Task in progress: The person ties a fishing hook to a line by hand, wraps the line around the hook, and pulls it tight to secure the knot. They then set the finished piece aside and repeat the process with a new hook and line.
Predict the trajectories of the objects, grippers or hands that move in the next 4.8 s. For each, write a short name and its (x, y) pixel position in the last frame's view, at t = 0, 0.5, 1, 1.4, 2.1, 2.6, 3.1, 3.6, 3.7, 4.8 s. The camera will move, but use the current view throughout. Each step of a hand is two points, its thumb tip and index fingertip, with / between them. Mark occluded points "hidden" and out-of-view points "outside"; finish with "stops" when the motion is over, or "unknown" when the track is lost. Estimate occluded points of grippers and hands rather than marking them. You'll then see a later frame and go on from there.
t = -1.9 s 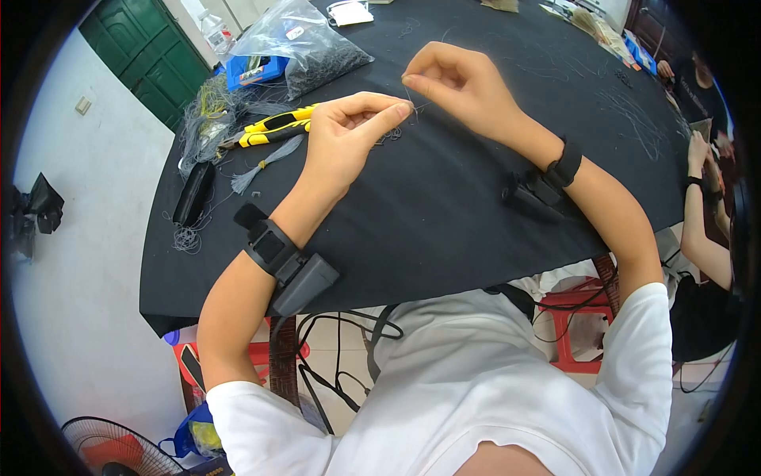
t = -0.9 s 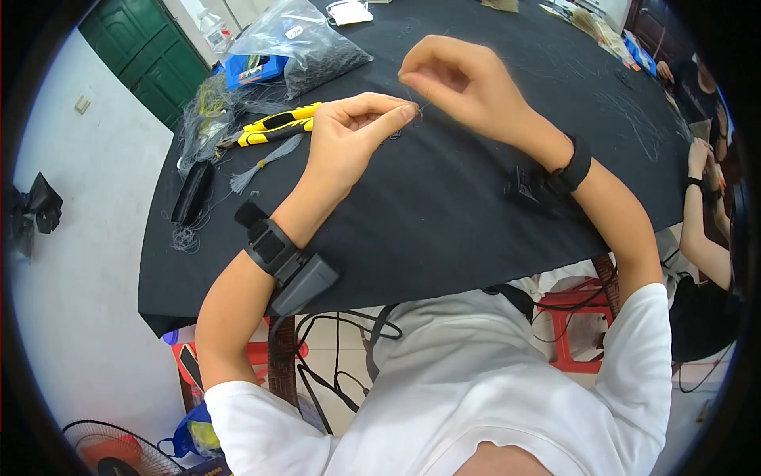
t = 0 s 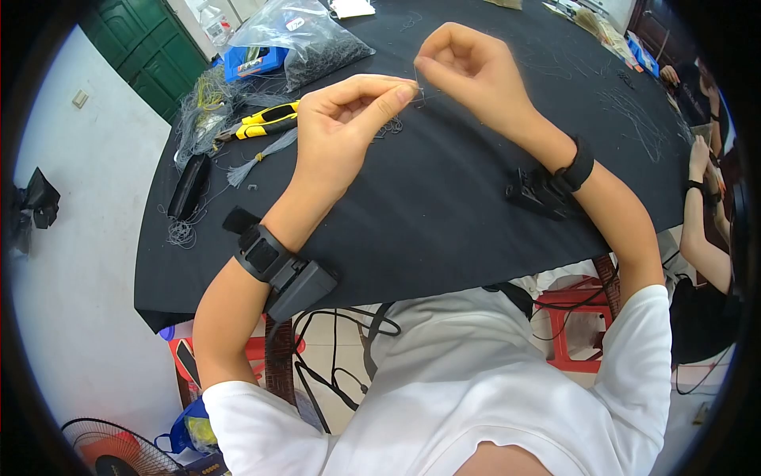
thin gray fishing line: (419, 84) (406, 82) (395, 94) (400, 96) (424, 101) (403, 78) (407, 97) (414, 95) (410, 93) (394, 101)
small metal fishing hook: (420, 88) (403, 78) (392, 77) (406, 88) (428, 106) (398, 75) hidden hidden hidden hidden
left hand: (408, 96)/(412, 87) (391, 85)/(395, 74) (384, 83)/(385, 73) (399, 94)/(400, 92) (416, 114)/(419, 108) (390, 83)/(392, 77) (407, 101)/(407, 98) (403, 96)/(404, 91) (399, 90)/(401, 84) (387, 103)/(389, 100)
right hand: (422, 66)/(425, 67) (411, 101)/(418, 102) (407, 125)/(415, 120) (412, 95)/(417, 92) (417, 80)/(423, 79) (415, 100)/(424, 99) (418, 93)/(420, 88) (412, 84)/(417, 88) (413, 90)/(416, 93) (406, 102)/(394, 109)

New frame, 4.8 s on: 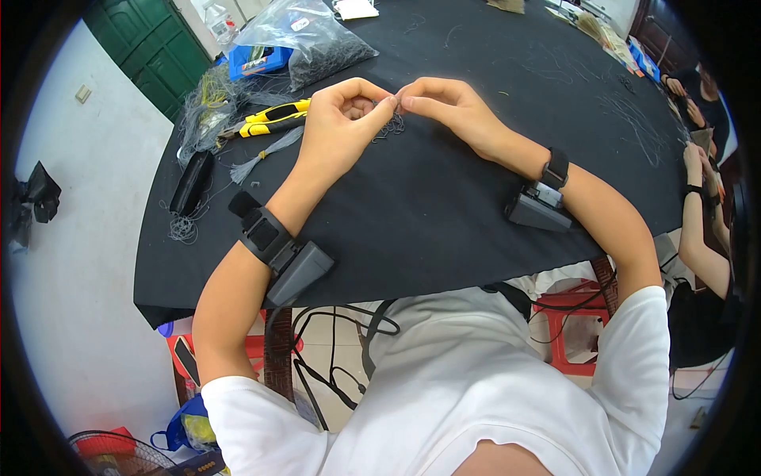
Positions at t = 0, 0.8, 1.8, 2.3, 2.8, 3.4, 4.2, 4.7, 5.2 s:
thin gray fishing line: (397, 102) (398, 109) (332, 84) (317, 88) (318, 95) (318, 87) (352, 132) (408, 139) (385, 145)
left hand: (391, 104)/(392, 101) (390, 107)/(387, 107) (267, 65)/(264, 68) (228, 73)/(229, 78) (221, 79)/(223, 82) (219, 71)/(220, 74) (263, 61)/(263, 64) (408, 104)/(409, 108) (400, 101)/(403, 104)
right hand: (409, 103)/(397, 110) (409, 111)/(404, 116) (408, 116)/(403, 122) (408, 118)/(406, 125) (407, 119)/(404, 125) (409, 116)/(408, 125) (409, 111)/(409, 120) (413, 110)/(404, 109) (405, 111)/(405, 121)

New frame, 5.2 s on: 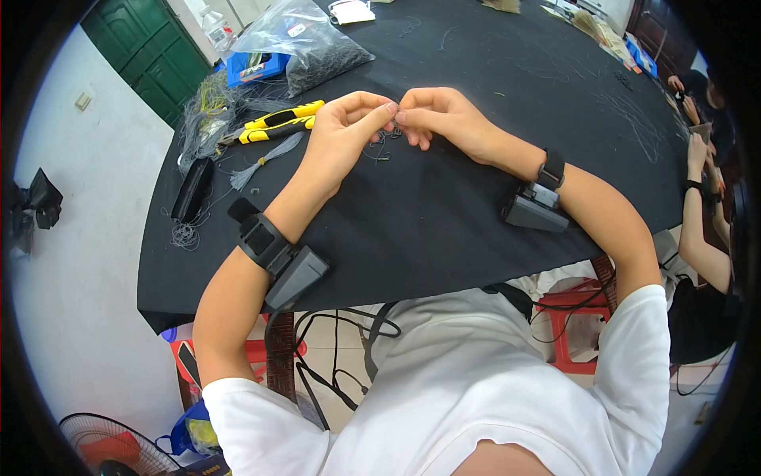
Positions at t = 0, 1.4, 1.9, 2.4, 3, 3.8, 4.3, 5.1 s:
left hand: (394, 105)/(397, 109) (385, 110)/(380, 103) (398, 120)/(398, 106) (398, 117)/(400, 112) (394, 112)/(396, 111) (401, 123)/(403, 118) (389, 119)/(386, 114) (388, 113)/(389, 110)
right hand: (400, 115)/(400, 125) (401, 111)/(398, 110) (402, 110)/(397, 111) (405, 107)/(401, 108) (405, 107)/(403, 109) (407, 103)/(404, 106) (401, 120)/(400, 121) (402, 118)/(402, 120)

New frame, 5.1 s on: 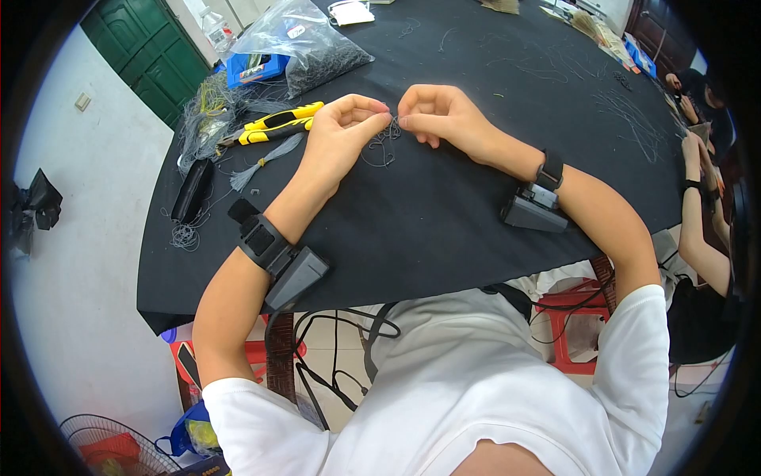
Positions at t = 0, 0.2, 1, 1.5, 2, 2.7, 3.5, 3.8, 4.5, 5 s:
small metal fishing hook: (396, 119) (396, 119) (397, 121) (397, 119) (403, 104) (401, 103) (399, 102) (396, 111) stops
left hand: (388, 114)/(389, 111) (392, 127)/(392, 120) (391, 115)/(389, 111) (387, 114)/(385, 107) (401, 127)/(403, 120) (395, 113)/(395, 107) (387, 102)/(389, 101) (392, 103)/(391, 114) (385, 107)/(387, 109) (385, 105)/(386, 108)
right hand: (402, 119)/(401, 121) (401, 119)/(401, 120) (403, 124)/(402, 124) (401, 119)/(403, 122) (409, 103)/(411, 115) (405, 106)/(394, 119) (408, 101)/(403, 113) (403, 113)/(400, 119) stops

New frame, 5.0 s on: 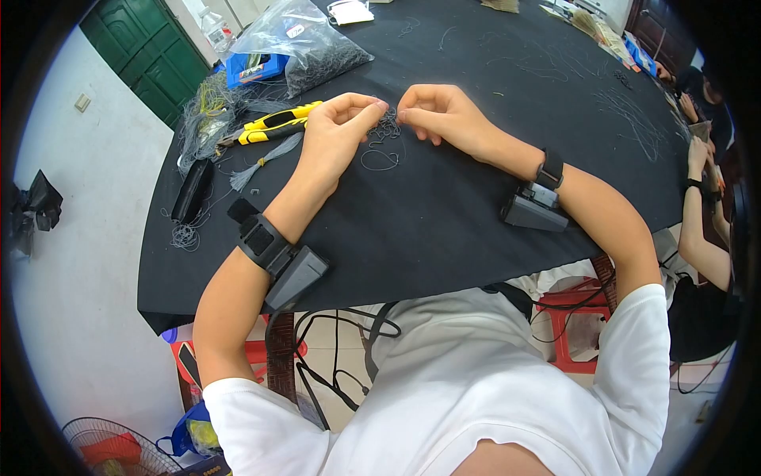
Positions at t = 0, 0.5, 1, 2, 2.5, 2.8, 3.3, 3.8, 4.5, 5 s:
left hand: (385, 104)/(385, 107) (391, 106)/(394, 108) (393, 110)/(394, 115) (391, 112)/(393, 116) (401, 127)/(402, 131) (393, 116)/(397, 121) (392, 117)/(397, 124) (388, 112)/(393, 119) (399, 121)/(401, 129) unknown

